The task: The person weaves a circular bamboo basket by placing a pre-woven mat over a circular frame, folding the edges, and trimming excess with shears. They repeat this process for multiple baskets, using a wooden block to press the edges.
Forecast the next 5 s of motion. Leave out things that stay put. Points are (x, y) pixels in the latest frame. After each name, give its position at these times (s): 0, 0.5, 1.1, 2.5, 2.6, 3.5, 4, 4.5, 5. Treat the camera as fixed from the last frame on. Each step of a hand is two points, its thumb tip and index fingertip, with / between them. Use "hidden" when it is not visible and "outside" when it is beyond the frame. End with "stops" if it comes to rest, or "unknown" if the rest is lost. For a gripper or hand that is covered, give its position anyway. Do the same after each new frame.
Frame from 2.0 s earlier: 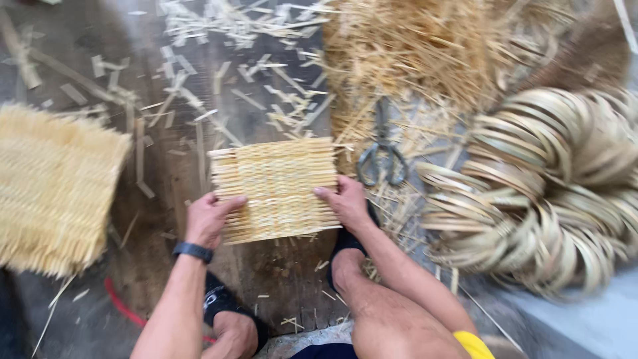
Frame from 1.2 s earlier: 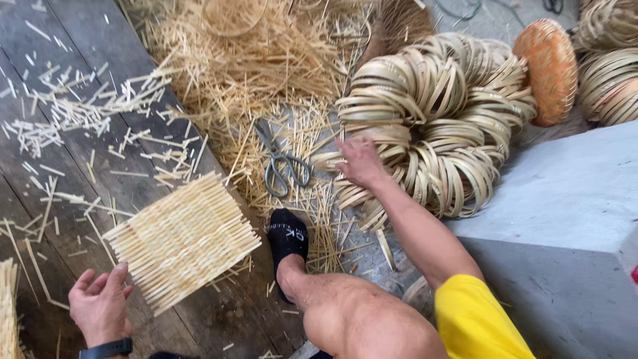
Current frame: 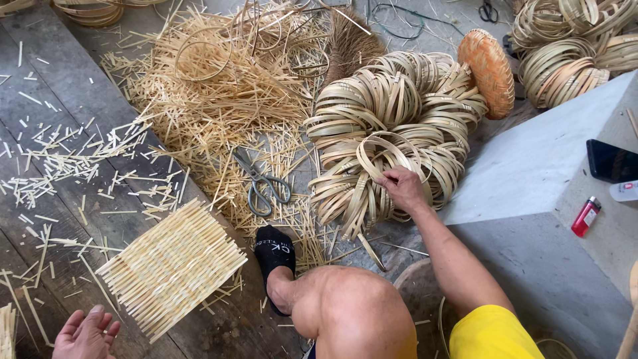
bamboo ring frame: (387, 160) (387, 164) (385, 164) (406, 238) (385, 239) (194, 289) (142, 292) (164, 295) (172, 301)
loose bamboo ring: (384, 160) (384, 163) (381, 163) (362, 162) stops
left hand: (98, 307)/(82, 315) (95, 307)/(83, 312) (97, 307)/(82, 311) (316, 173)/(314, 183) (308, 179)/(311, 185) (56, 269)/(115, 284) (47, 306)/(80, 292) (96, 299)/(109, 303) (113, 284)/(104, 305)
right hand: (375, 182)/(381, 179) (375, 189)/(379, 185) (375, 183)/(378, 181) (424, 198)/(424, 188) (394, 203)/(394, 192) (115, 296)/(125, 277) (184, 220)/(177, 243) (187, 231)/(193, 259) (182, 237)/(211, 253)

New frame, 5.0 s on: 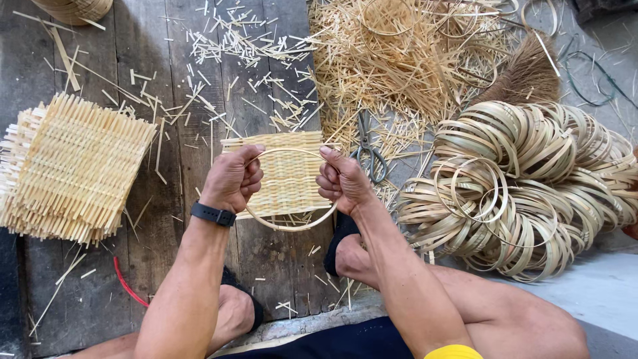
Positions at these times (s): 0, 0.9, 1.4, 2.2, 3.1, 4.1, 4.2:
woven bamboo mat: (281, 175) (281, 175) (281, 175) (281, 175) (274, 161) (273, 173) (275, 173)
bamboo ring frame: (290, 188) (272, 172) (273, 173) (272, 175) (277, 167) (274, 173) (275, 174)
left hand: (259, 146)/(248, 157) (242, 177)/(236, 164) (243, 178)/(237, 171) (242, 175)/(235, 174) (267, 139)/(267, 132) (265, 140)/(261, 149) (266, 138)/(263, 147)
right hand: (326, 145)/(339, 173) (304, 161)/(306, 157) (304, 161)/(305, 157) (302, 161)/(306, 158) (270, 200)/(264, 158) (271, 132)/(276, 149) (275, 131)/(282, 153)

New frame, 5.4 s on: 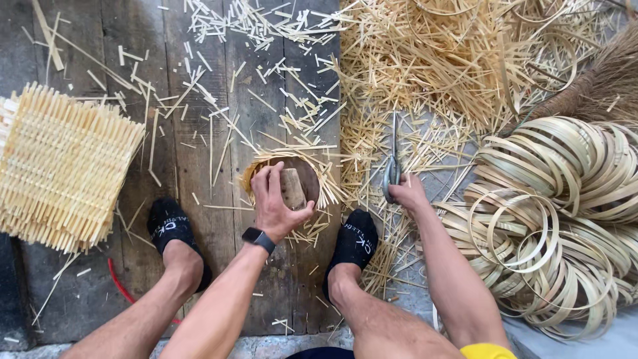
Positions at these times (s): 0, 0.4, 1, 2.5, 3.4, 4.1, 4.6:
woven bamboo mat: (284, 185) (289, 186) (286, 194) (297, 196) (296, 189) stops
large metal shears: (393, 163) (374, 197) (354, 196) (362, 184) (357, 178) (349, 179) (362, 171)
round wooden press block: (290, 186) (291, 187) (287, 193) (300, 197) (298, 190) stops
left hand: (310, 204)/(279, 161) (301, 209)/(292, 167) (305, 210)/(268, 174) (306, 222)/(318, 192) (301, 213)/(301, 167) (314, 209)/(307, 172) (297, 219)/(318, 189)
right hand: (384, 189)/(389, 183) (346, 212)/(349, 211) (351, 213)/(373, 203) (373, 187)/(383, 182) (372, 184)/(382, 180) (364, 185)/(375, 181) (375, 182)/(385, 182)

